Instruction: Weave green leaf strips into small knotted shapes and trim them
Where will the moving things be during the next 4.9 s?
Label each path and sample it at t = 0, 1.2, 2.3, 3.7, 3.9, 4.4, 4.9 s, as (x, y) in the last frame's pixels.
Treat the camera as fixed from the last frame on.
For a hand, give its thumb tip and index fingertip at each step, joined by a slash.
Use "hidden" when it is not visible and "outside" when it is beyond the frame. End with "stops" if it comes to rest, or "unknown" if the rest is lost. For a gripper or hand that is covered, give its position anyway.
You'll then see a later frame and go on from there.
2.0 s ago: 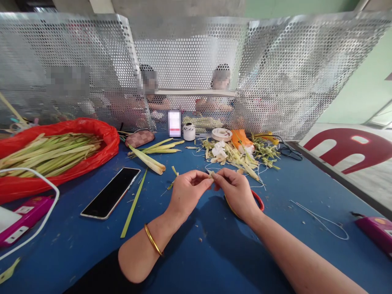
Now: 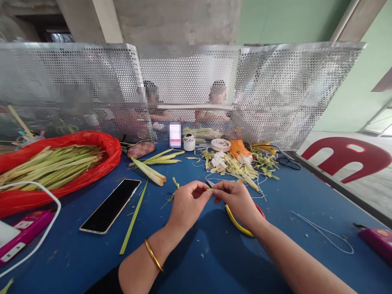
small folded pale leaf piece: (211, 190) (211, 187) (225, 172) (215, 182) (213, 183) (223, 174) (212, 187)
cross-shaped knotted green leaf: (175, 189) (175, 189) (198, 180) (210, 191) (210, 189) (210, 190) (207, 192)
left hand: (212, 190)/(211, 192) (214, 188)/(214, 190) (206, 185)/(204, 182) (206, 189)/(217, 186) (217, 196)/(217, 190) (217, 192)/(217, 188) (214, 194)/(210, 191)
right hand: (210, 190)/(210, 195) (212, 190)/(212, 192) (226, 172)/(225, 177) (217, 182)/(216, 186) (215, 184)/(215, 187) (225, 175)/(225, 177) (215, 186)/(215, 189)

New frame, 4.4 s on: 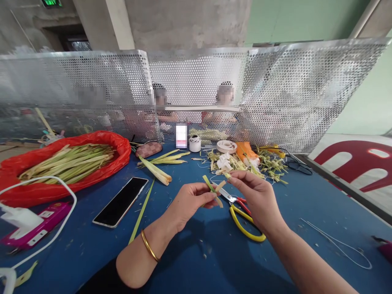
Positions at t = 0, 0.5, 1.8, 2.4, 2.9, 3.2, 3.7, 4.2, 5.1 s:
small folded pale leaf piece: (227, 176) (216, 188) (210, 195) (212, 197) (208, 193) (209, 194) (214, 197) (215, 199) (219, 192)
cross-shaped knotted green leaf: (214, 191) (211, 193) (214, 197) (216, 199) (211, 193) (209, 188) (214, 200) (217, 204) (216, 200)
left hand: (221, 193)/(221, 190) (218, 196)/(214, 192) (216, 199)/(220, 192) (220, 203)/(223, 193) (214, 193)/(215, 190) (215, 194)/(215, 191) (218, 200)/(220, 199) (220, 199)/(217, 201) (219, 197)/(213, 199)
right hand: (230, 177)/(230, 179) (220, 188)/(219, 191) (217, 192)/(213, 196) (218, 192)/(219, 199) (219, 198)/(209, 199) (217, 201)/(211, 207) (216, 193)/(216, 199) (218, 194)/(217, 191) (217, 190)/(220, 193)

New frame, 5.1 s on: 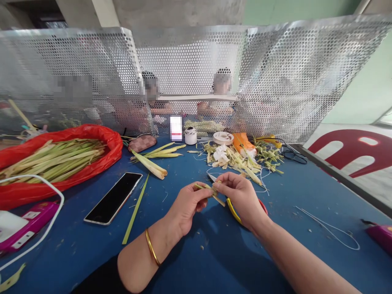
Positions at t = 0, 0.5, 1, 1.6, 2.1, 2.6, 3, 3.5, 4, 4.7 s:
small folded pale leaf piece: (216, 185) (213, 186) (215, 185) (212, 179) (212, 180) (214, 190) (213, 192) (212, 193) (211, 196) (211, 191)
cross-shaped knotted green leaf: (212, 194) (211, 192) (210, 192) (203, 185) (205, 188) (210, 192) (208, 194) stops
left hand: (216, 190)/(210, 192) (215, 190)/(211, 189) (215, 186)/(211, 189) (210, 182)/(206, 183) (210, 182)/(206, 185) (214, 185)/(211, 187) (215, 185)/(210, 189) (213, 190)/(212, 191) (213, 190)/(210, 193) (214, 192)/(213, 195)
right hand: (213, 183)/(216, 186) (213, 183)/(217, 186) (213, 182)/(216, 185) (213, 185)/(213, 187) (217, 181)/(215, 176) (218, 183)/(217, 193) (217, 186)/(218, 194) (217, 184)/(211, 190) (219, 188)/(211, 193) (216, 188)/(213, 193)

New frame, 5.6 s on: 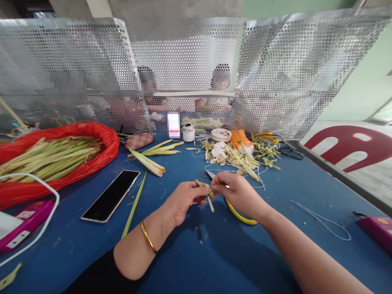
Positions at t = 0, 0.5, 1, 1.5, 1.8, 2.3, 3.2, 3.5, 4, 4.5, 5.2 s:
small folded pale leaf piece: (211, 193) (213, 191) (209, 190) (210, 178) (211, 179) (206, 178) (209, 179) (207, 179) (209, 189) (210, 184) (211, 191)
cross-shaped knotted green leaf: (208, 194) (209, 193) (206, 192) (202, 186) (203, 187) (200, 186) (202, 187) (202, 187) (205, 193) (205, 192) (209, 197)
thin white wire: (323, 220) (323, 220) (323, 220) (323, 220) (324, 216) hidden (204, 186) (205, 189) (208, 190) (215, 191) hidden
left hand: (213, 190)/(213, 192) (214, 187)/(210, 192) (212, 187)/(210, 192) (210, 182)/(205, 182) (211, 183)/(207, 183) (207, 181)/(203, 180) (207, 183)/(205, 183) (207, 183)/(204, 183) (214, 189)/(209, 189) (211, 186)/(210, 189) (220, 193)/(214, 194)
right hand: (215, 185)/(215, 193) (215, 184)/(215, 191) (216, 183)/(212, 189) (303, 201)/(302, 202) (323, 219)/(326, 227) (272, 177)/(273, 177) (209, 184)/(208, 184) (218, 188)/(217, 195) (216, 183)/(214, 191) (218, 181)/(215, 187) (216, 185)/(214, 189)

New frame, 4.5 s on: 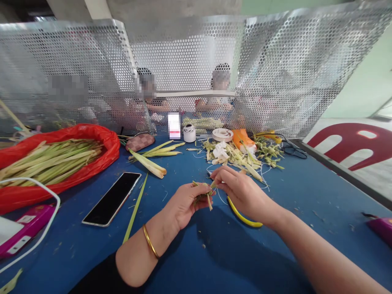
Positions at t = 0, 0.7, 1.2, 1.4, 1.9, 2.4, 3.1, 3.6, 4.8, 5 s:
small folded pale leaf piece: (213, 186) (214, 193) (220, 196) (221, 190) (206, 177) (212, 191) (214, 193) (214, 182) (213, 191) (215, 195)
cross-shaped knotted green leaf: (207, 194) (211, 199) (212, 194) (210, 194) (200, 185) (209, 195) (212, 195) (206, 187) (210, 194) (209, 193)
thin white wire: (219, 195) hidden hidden hidden (201, 187) (221, 195) hidden hidden (234, 208) (231, 210)
left hand: (214, 188)/(212, 190) (223, 195)/(217, 197) (221, 198)/(222, 196) (219, 192)/(218, 193) (206, 180)/(203, 180) (219, 189)/(214, 192) (220, 195)/(214, 194) (213, 184)/(211, 184) (220, 196)/(213, 193) (214, 196)/(214, 195)
right hand: (221, 183)/(217, 189) (219, 187)/(216, 190) (216, 189)/(219, 193) (213, 186)/(218, 192) (215, 189)/(212, 199) (217, 182)/(214, 190) (217, 183)/(218, 188) (213, 184)/(216, 190) (216, 183)/(216, 189) (213, 184)/(215, 191)

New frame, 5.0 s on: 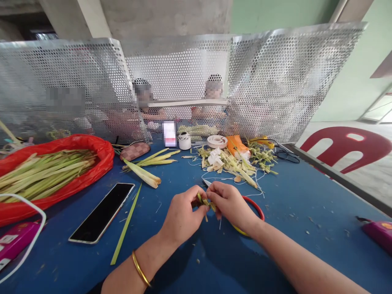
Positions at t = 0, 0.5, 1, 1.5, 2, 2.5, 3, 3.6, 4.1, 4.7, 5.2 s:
small folded pale leaf piece: (209, 204) (203, 189) (201, 195) (213, 205) (199, 186) (199, 188) (201, 191) (214, 208) (217, 203) (202, 190) (203, 189)
cross-shaped knotted green leaf: (203, 203) (196, 194) (198, 200) (205, 201) (191, 191) (193, 194) (191, 194) (203, 205) (207, 202) (193, 193) (195, 193)
thin white wire: (220, 221) (204, 194) (208, 203) (212, 214) (201, 201) (201, 198) (206, 199) (213, 200) (207, 200) (200, 200) (204, 196)
left hand: (208, 205)/(208, 204) (205, 192)/(202, 190) (211, 199)/(204, 195) (210, 206)/(212, 202) (202, 190)/(198, 188) (202, 191)/(199, 191) (205, 195)/(202, 193) (215, 205)/(209, 204) (217, 204)/(212, 198) (203, 193)/(201, 193) (204, 191)/(201, 190)
right hand: (207, 193)/(210, 200) (205, 195)/(210, 202) (207, 198)/(204, 204) (207, 194)/(211, 201) (207, 203)/(204, 208) (205, 197)/(209, 206) (202, 201)/(204, 211) (209, 187)/(212, 196) (208, 195)/(214, 201) (204, 196)/(207, 207) (208, 186)/(210, 197)

